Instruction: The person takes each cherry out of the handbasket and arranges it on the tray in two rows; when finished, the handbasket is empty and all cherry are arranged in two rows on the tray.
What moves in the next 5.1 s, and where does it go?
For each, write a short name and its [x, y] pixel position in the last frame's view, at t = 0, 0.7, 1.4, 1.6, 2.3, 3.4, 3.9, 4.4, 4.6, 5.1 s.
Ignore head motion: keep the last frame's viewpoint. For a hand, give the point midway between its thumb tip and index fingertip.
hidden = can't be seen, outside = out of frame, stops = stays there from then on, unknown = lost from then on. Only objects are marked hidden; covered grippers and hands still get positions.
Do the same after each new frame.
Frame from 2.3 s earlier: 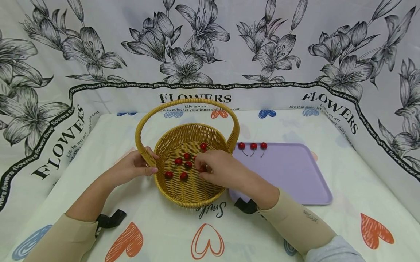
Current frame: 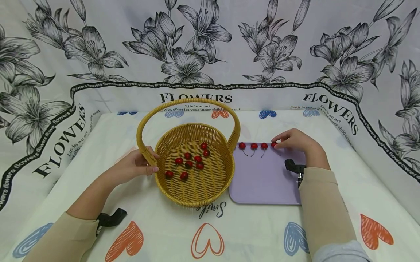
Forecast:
red cherry: [200, 166] [200, 166] [200, 166] [200, 166] [200, 166] [200, 166] [202, 172] [201, 168] [208, 161] [247, 137]
right hand: [269, 145] [268, 146] [267, 122] [265, 118] [237, 136] [196, 171] [197, 176] [197, 170] [204, 163] [243, 141]

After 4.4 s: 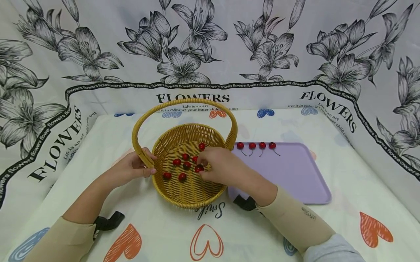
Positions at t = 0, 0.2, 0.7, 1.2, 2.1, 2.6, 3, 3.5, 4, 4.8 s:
red cherry: [199, 169] [205, 162] [244, 137] [276, 122] [288, 140] [284, 145] stops
right hand: [195, 171] [201, 164] [240, 141] [273, 125] [285, 142] [281, 147] [281, 147] [284, 126] [271, 119] [218, 152]

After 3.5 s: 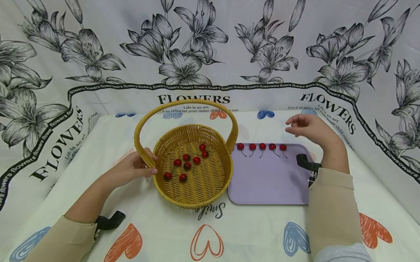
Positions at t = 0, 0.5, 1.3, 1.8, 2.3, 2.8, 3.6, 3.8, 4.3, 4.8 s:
red cherry: [196, 160] [196, 160] [196, 160] [196, 160] [196, 160] [197, 162] [246, 139] [262, 130] [292, 132] [295, 146]
right hand: [283, 127] [271, 120] [219, 152] [195, 164] [192, 163] [192, 165] [240, 141] [257, 131] [287, 133] [292, 147]

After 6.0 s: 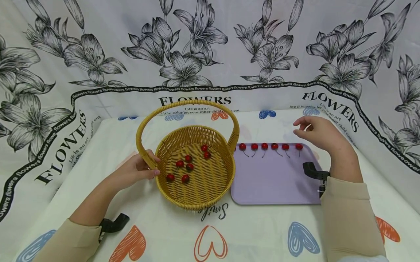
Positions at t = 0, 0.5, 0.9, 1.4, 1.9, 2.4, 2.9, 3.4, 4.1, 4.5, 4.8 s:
red cherry: [207, 155] [207, 155] [207, 155] [207, 155] hidden hidden hidden [205, 165] [227, 159] [250, 143] [245, 146]
right hand: [291, 129] [275, 129] [258, 139] [218, 166] [200, 159] [198, 158] [198, 160] [198, 167] [222, 163] [244, 146] [239, 150]

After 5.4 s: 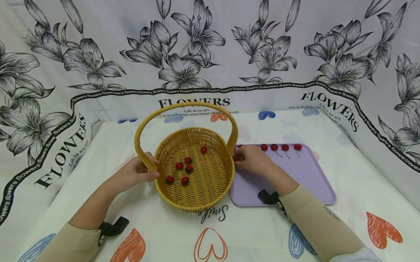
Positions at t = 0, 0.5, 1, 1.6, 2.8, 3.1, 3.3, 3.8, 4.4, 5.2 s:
red cherry: [203, 150] [203, 150] [203, 150] [203, 150] [203, 156] [202, 158] [201, 157] [224, 157] [250, 152] [244, 159]
right hand: [229, 162] [231, 155] [243, 142] [214, 163] [200, 159] [198, 160] [194, 159] [221, 159] [245, 153] [241, 160]

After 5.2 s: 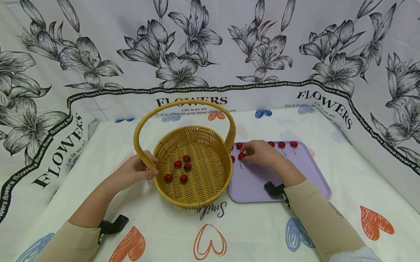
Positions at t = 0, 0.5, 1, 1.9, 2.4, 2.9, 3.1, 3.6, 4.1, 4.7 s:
red cherry: [183, 178] [183, 178] [183, 178] [183, 178] [183, 178] [184, 177] [185, 178] [190, 175] [210, 165] [244, 150]
right hand: [238, 158] [238, 159] [243, 143] [209, 163] [179, 181] [180, 181] [182, 183] [184, 180] [205, 168] [240, 152]

